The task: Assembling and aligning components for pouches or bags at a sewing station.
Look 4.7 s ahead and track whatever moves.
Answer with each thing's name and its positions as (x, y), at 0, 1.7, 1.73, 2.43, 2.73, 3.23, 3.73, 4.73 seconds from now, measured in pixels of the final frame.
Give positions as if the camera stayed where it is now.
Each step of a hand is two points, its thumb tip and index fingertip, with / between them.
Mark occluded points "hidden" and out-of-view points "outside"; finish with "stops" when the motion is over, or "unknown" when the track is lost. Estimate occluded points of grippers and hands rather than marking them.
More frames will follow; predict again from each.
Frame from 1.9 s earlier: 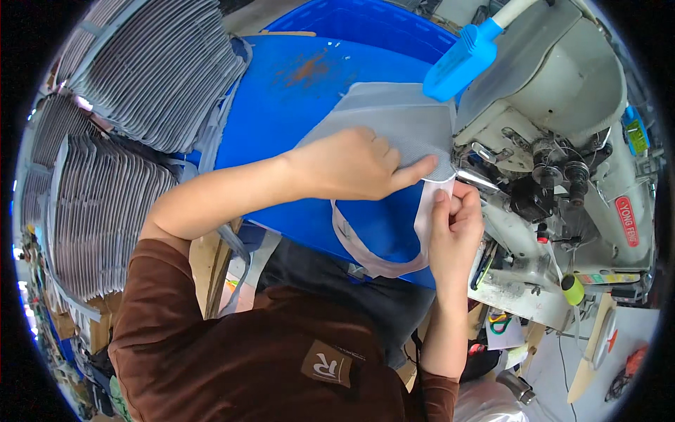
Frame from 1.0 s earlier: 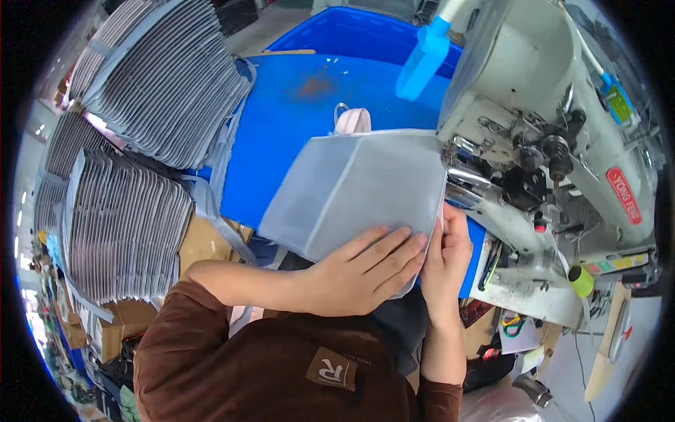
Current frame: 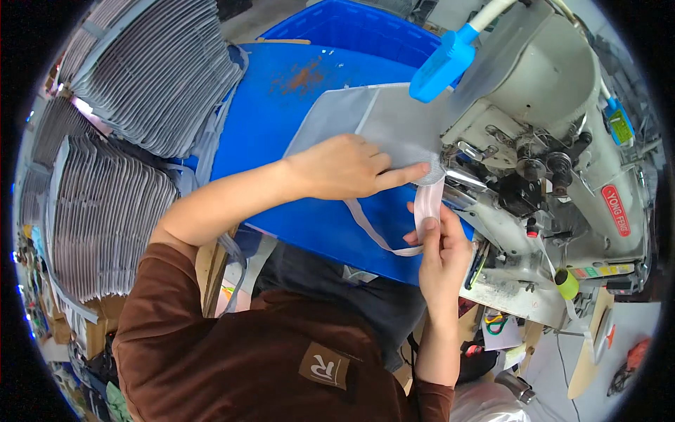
gray and pink pouch piece with mesh pocket and side strip: (369, 129) (336, 183) (337, 179) (377, 160) (379, 146) (381, 131) (370, 123) (352, 190)
left hand: (378, 178)/(417, 170) (377, 295)/(400, 262) (377, 289)/(400, 257) (391, 228)/(426, 210) (393, 211)/(429, 202) (392, 185)/(436, 175) (387, 170)/(423, 158) (443, 232)/(448, 199)
right hand: (430, 218)/(427, 201) (427, 233)/(432, 200) (426, 234)/(432, 201) (420, 241)/(427, 205) (423, 228)/(428, 197) (429, 207)/(432, 192) (436, 194)/(435, 194) (432, 218)/(435, 208)

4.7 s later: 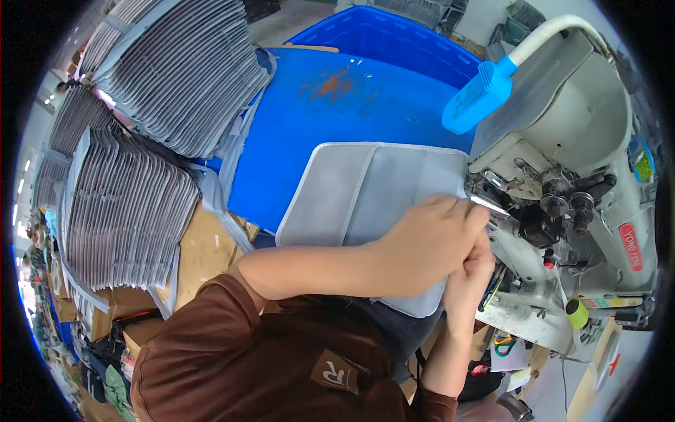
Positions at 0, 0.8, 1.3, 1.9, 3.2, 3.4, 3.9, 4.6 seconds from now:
gray and pink pouch piece with mesh pocket and side strip: (374, 206) (380, 202) (381, 207) (380, 201) (405, 163) (404, 156) (375, 189) (391, 242)
left hand: (461, 253)/(469, 221) (388, 252)/(405, 230) (415, 282)/(443, 256) (414, 260)/(439, 231) (402, 202)/(437, 187) (405, 196)/(440, 180) (421, 222)/(450, 193) (441, 268)/(451, 246)
right hand: (451, 239)/(455, 228) (375, 302)/(388, 278) (450, 255)/(456, 231) (429, 256)/(440, 232) (445, 227)/(450, 224) (446, 218)/(449, 217) (454, 205)/(452, 210) (457, 217)/(456, 210)

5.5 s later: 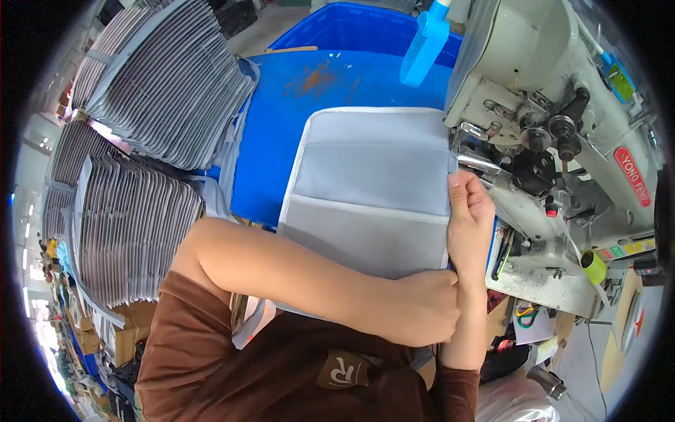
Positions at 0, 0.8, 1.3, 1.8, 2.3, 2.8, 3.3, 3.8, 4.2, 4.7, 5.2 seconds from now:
gray and pink pouch piece with mesh pocket and side strip: (367, 206) (363, 199) (361, 192) (363, 193) (364, 199) (361, 190) (366, 146) (386, 154) (379, 95) (313, 72) (370, 179)
left hand: (432, 336)/(425, 327) (297, 173)/(311, 157) (292, 163)/(308, 142) (294, 167)/(309, 147) (296, 174)/(310, 160) (299, 158)/(314, 142) (324, 103)/(338, 105) (354, 109)/(366, 122) (358, 68)/(359, 64) (317, 112)/(328, 89) (372, 180)/(381, 143)
right hand: (453, 175)/(441, 178) (453, 178)/(445, 171) (541, 227)/(519, 223) (446, 201)/(449, 179) (449, 201)/(444, 176) (454, 193)/(451, 168) (471, 207)/(460, 199) (437, 236)/(442, 227) (435, 228)/(437, 224) (438, 228)/(440, 224) (475, 245)/(484, 235)

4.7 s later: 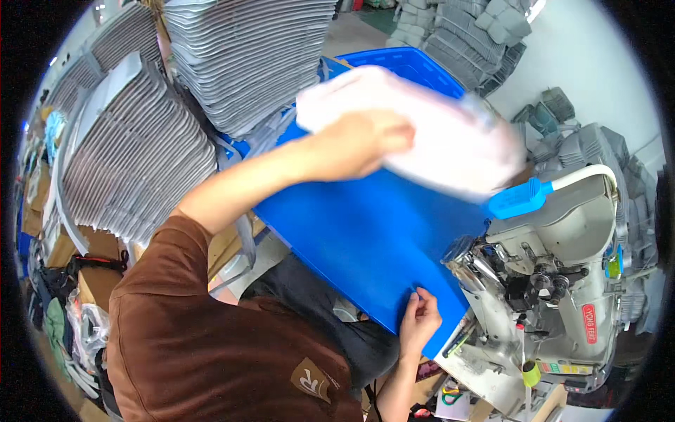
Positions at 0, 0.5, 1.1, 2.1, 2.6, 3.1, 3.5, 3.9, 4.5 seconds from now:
gray and pink pouch piece with mesh pocket and side strip: (411, 132) (380, 230) (380, 238) (357, 235) (355, 230) (322, 264) (329, 253) (362, 305) (375, 313)
gray-lined pink fabric panel: hidden hidden hidden outside outside (356, 184) (370, 208) (388, 231) (400, 279)
left hand: (381, 158)/(404, 146) (378, 230)/(400, 202) (456, 251)/(456, 245) (306, 147)/(308, 122) outside (296, 211)/(313, 192) (317, 266)/(318, 258) (354, 251)/(352, 234) (372, 274)/(376, 261)
right hand: (415, 295)/(418, 292) (445, 322)/(456, 318) (522, 336)/(527, 337) (361, 304)/(370, 300) (359, 301)/(369, 293) (399, 244)/(402, 210) (369, 254)/(369, 234) (419, 286)/(435, 285) (417, 314)/(429, 314)

